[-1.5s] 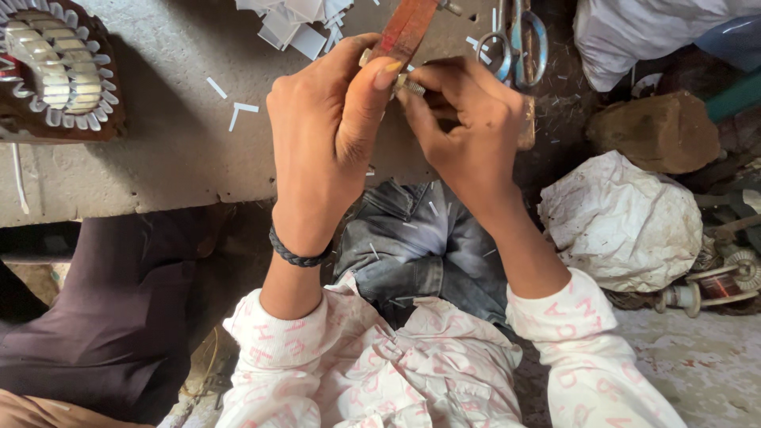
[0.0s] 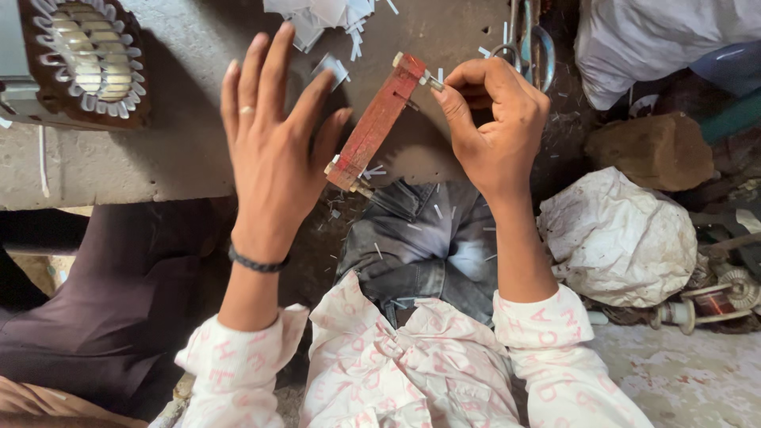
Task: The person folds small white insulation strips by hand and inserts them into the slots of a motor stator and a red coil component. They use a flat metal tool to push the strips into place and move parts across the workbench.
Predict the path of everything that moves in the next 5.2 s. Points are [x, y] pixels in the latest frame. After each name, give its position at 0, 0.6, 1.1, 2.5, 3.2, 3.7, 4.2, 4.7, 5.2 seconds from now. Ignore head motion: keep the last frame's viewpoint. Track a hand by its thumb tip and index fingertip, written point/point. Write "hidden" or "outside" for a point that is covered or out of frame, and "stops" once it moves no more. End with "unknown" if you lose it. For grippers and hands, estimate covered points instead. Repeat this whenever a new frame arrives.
red coil component: [376, 122] [372, 119] [374, 121] [374, 121] [394, 93] [397, 80] [401, 77] [409, 68] [410, 86]
small white insulation strip: [332, 71] [314, 157] [306, 198] [406, 232] [413, 142] [409, 135] [405, 127] hidden hidden
left hand: [339, 111]/[327, 75] [325, 195]/[299, 158] [316, 208]/[308, 204] [369, 223]/[377, 224] [392, 101]/[370, 111] [398, 93]/[393, 94] [405, 92]/[398, 87] [418, 72]/[395, 59] [368, 25]/[352, 11]
right hand: [437, 82]/[455, 81] [436, 83]/[453, 83] [442, 110]/[450, 105] [423, 224]/[419, 219] [427, 142]/[430, 137] [411, 122]/[415, 109] [414, 132]/[423, 115] [409, 114]/[449, 105] [455, 93]/[481, 94]

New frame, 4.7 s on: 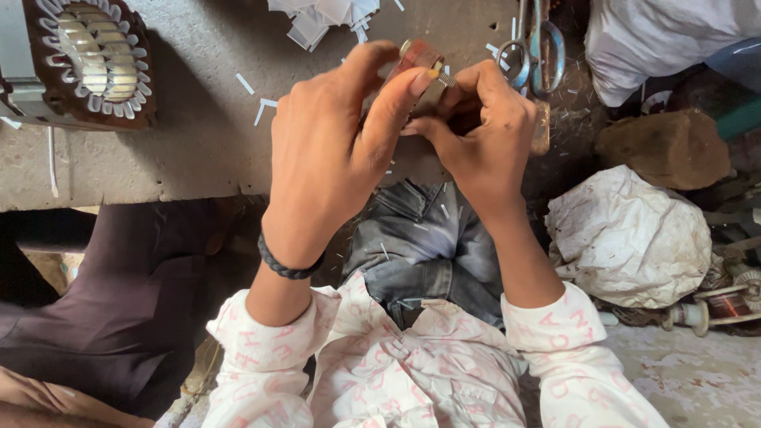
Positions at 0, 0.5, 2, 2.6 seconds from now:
red coil component: [413, 69] [414, 87] stops
small white insulation strip: hidden hidden [373, 203] [427, 220]
left hand: [422, 74]/[398, 61] [372, 27]/[356, 13] [364, 209]/[357, 203] [422, 227]/[413, 217]
right hand: [413, 114]/[453, 105] [458, 93]/[485, 94] [405, 197]/[415, 167] [440, 211]/[448, 208]

